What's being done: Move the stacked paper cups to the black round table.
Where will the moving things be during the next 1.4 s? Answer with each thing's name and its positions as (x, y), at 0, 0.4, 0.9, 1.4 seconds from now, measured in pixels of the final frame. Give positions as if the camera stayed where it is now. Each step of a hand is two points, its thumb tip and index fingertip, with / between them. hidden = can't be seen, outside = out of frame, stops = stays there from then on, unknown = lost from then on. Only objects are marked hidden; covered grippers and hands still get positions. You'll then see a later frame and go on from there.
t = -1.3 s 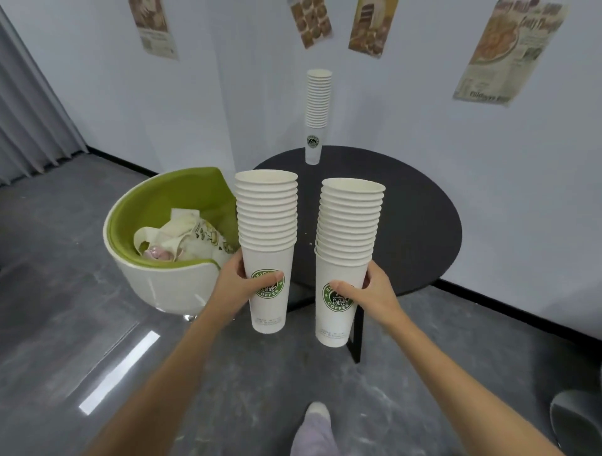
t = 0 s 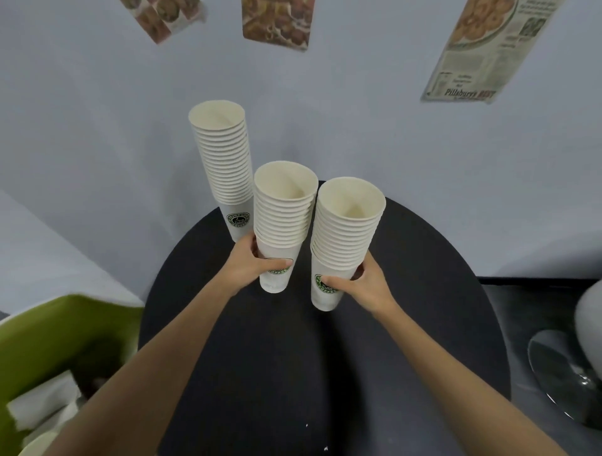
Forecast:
stack of white paper cups: (281, 228) (286, 206) (281, 195) (278, 194)
stack of white paper cups: (341, 244) (337, 211) (328, 195) (326, 190)
left hand: (289, 265)/(280, 231) (296, 238)/(282, 209) (293, 225)/(277, 200) (290, 223)/(274, 197)
right hand: (322, 280)/(341, 242) (321, 243)/(336, 212) (313, 226)/(326, 199) (313, 220)/(324, 193)

